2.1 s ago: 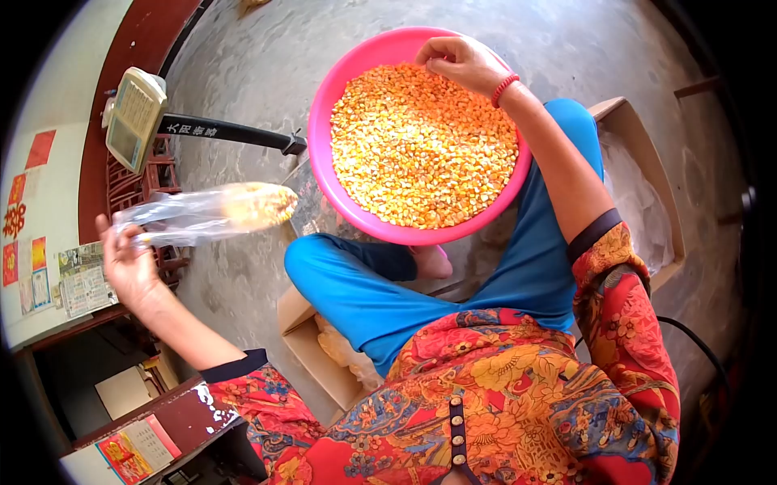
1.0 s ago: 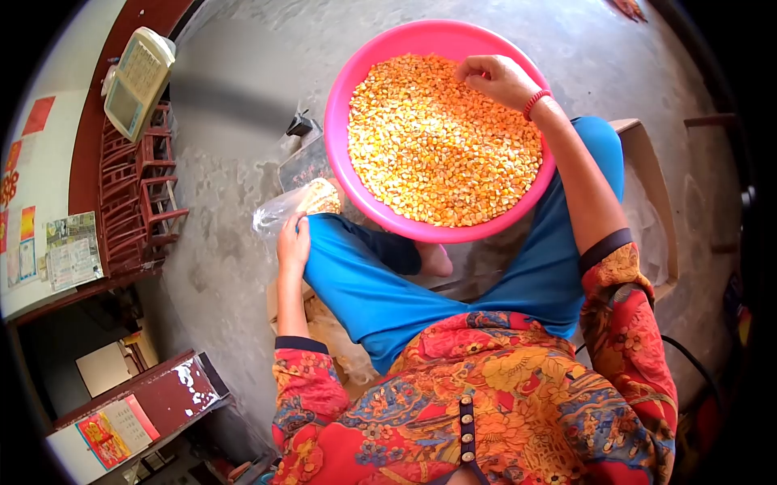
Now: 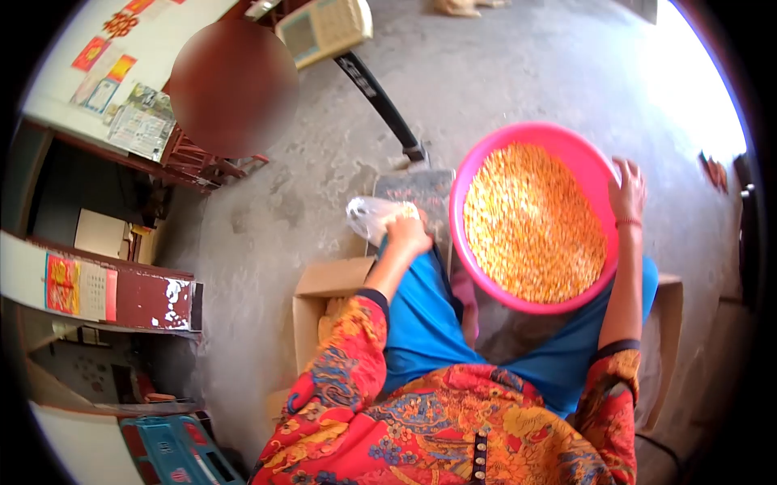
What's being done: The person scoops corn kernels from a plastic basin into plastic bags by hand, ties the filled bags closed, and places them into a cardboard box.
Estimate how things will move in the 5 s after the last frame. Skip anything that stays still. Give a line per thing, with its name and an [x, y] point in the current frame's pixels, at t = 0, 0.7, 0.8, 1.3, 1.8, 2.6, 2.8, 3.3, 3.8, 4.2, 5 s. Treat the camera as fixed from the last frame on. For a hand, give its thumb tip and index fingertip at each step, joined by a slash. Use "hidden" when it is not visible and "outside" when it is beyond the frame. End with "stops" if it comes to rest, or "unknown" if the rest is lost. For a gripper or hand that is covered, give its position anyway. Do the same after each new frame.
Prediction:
clear plastic bag of corn kernels: [379, 217] [379, 217] [379, 217] [379, 217] [379, 217] [379, 217] [379, 217] [379, 217] [379, 217] [382, 216] [390, 233]
left hand: [428, 237]/[420, 229] [457, 255]/[454, 241] [458, 254]/[454, 240] [465, 249]/[458, 234] [469, 252]/[460, 234] [469, 244]/[462, 230] [465, 243]/[459, 232] [454, 241]/[454, 232] [361, 217]/[333, 201] [333, 201]/[339, 202] [369, 247]/[362, 240]
right hand: [616, 179]/[615, 161] [613, 195]/[614, 184] [609, 196]/[610, 187] [614, 199]/[616, 187] [616, 196]/[618, 187] stops

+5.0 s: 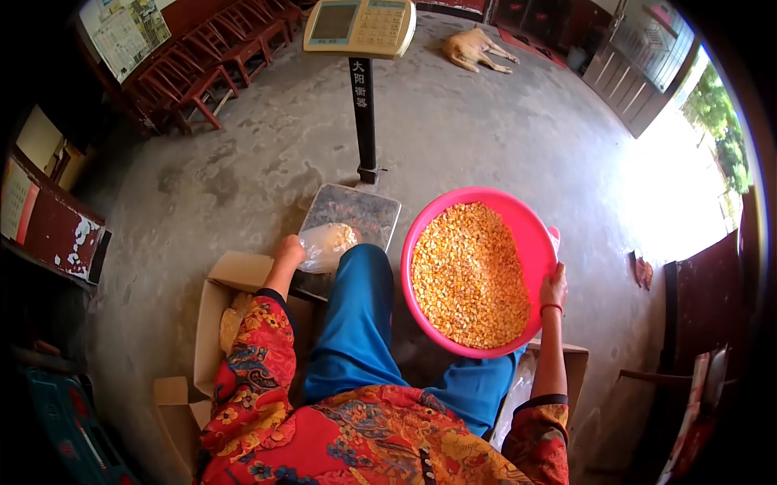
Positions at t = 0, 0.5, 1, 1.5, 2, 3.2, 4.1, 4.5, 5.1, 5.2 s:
clear plastic bag of corn kernels: [327, 246] [313, 222] [438, 185] [484, 286] [460, 287] [478, 285] [485, 293] [478, 291] stops
left hand: [305, 255]/[299, 245] [300, 165]/[302, 170] [392, 48]/[409, 55] [497, 239]/[506, 236] [440, 268]/[440, 231] [448, 265]/[444, 257] [465, 264]/[468, 271] [480, 252]/[482, 254] [471, 257]/[472, 261] [471, 259]/[472, 266]
right hand: [550, 274]/[557, 262] [549, 274]/[557, 262] [550, 273]/[557, 263] [550, 270]/[561, 251] [481, 301]/[476, 299] [460, 291]/[460, 282] [453, 280]/[458, 268] [467, 268]/[465, 266] [526, 224]/[518, 226] [527, 219]/[523, 216]

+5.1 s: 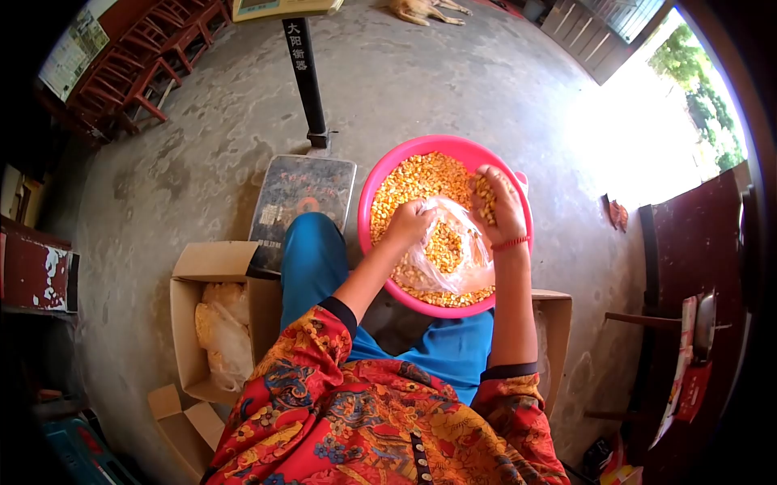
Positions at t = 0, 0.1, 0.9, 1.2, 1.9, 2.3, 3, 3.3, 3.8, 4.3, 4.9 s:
clear plastic bag of corn kernels: [447, 249] [447, 248] [455, 243] [453, 244] [462, 235] [449, 234] [434, 243] [450, 242] [443, 238] [459, 229] [464, 225]
left hand: [434, 211]/[436, 215] [434, 213]/[436, 221] [434, 202]/[438, 203] [441, 201]/[445, 204] [528, 223]/[530, 228] [519, 225]/[519, 224] [440, 189]/[433, 190] [432, 195]/[429, 195] [424, 182]/[426, 174] [436, 200]/[440, 179] [452, 204]/[456, 182]
right hand: [491, 169]/[481, 172] [491, 164]/[486, 161] [414, 243]/[422, 220] [420, 249]/[424, 229] [459, 213]/[461, 206] [470, 218]/[463, 214] [476, 195]/[464, 196] [508, 164]/[495, 164] [477, 243]/[481, 229] [509, 197]/[500, 187] [500, 212]/[496, 176]

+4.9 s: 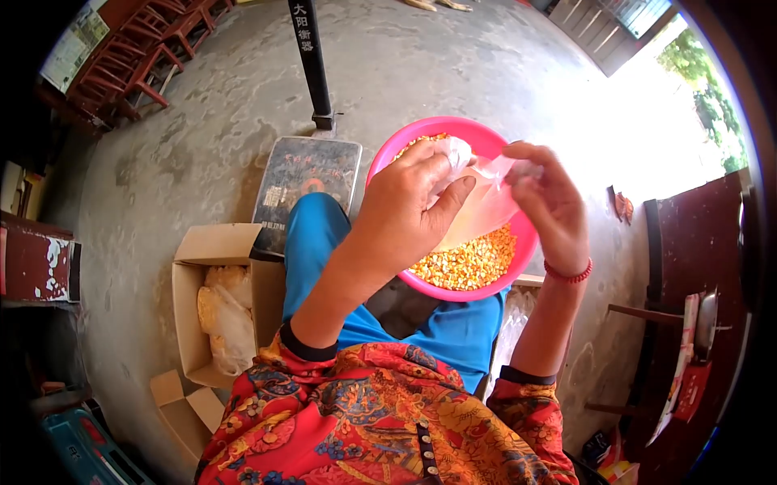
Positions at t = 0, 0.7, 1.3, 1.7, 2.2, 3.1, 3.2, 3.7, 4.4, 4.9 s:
clear plastic bag of corn kernels: [478, 201] [463, 230] [383, 221] [194, 286] [234, 344] hidden hidden hidden hidden hidden
left hand: [466, 179]/[471, 157] [451, 252]/[454, 184] [370, 240]/[368, 219] [200, 287]/[203, 276] [252, 361]/[250, 354] [262, 364]/[266, 369] [266, 360]/[268, 366] [274, 298]/[271, 303] [297, 179]/[295, 171] [383, 174]/[379, 146]
right hand: [515, 190]/[511, 153] [507, 203]/[503, 194] [470, 225]/[466, 191] [507, 198]/[496, 192] [466, 202]/[457, 197] [487, 225]/[482, 219] [496, 224]/[493, 219] [525, 215]/[525, 204] [525, 196]/[539, 178] [525, 198]/[537, 177]

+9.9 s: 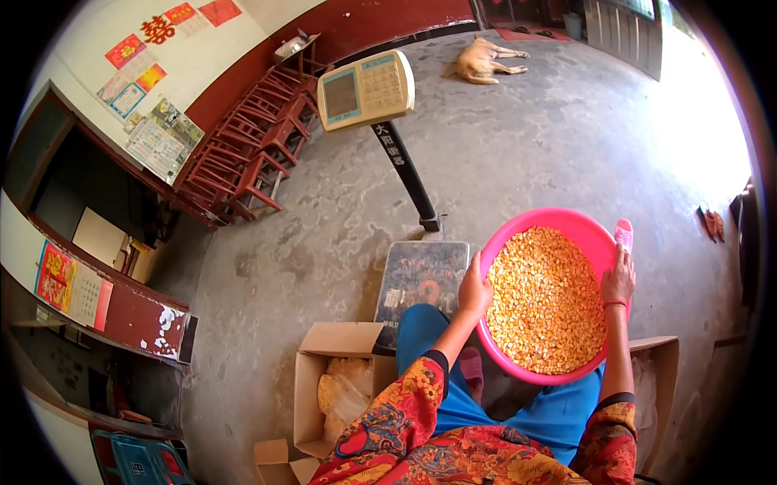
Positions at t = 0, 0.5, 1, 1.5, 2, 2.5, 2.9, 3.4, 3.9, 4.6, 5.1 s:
left hand: [483, 278]/[477, 251] [487, 266]/[484, 251] outside outside outside/[519, 469] outside/[530, 250] [525, 417]/[480, 247] [441, 484]/[477, 302] [536, 434]/[603, 252] [485, 269]/[484, 240] [485, 272]/[488, 240]
right hand: [614, 270]/[622, 243] [616, 267]/[619, 245] [612, 267]/[620, 248] [613, 268]/[619, 246] [612, 269]/[618, 246] [613, 267]/[621, 245] [613, 268]/[620, 246] [613, 269]/[619, 246] [613, 268]/[619, 246] [613, 268]/[620, 248] [652, 318]/[652, 311]

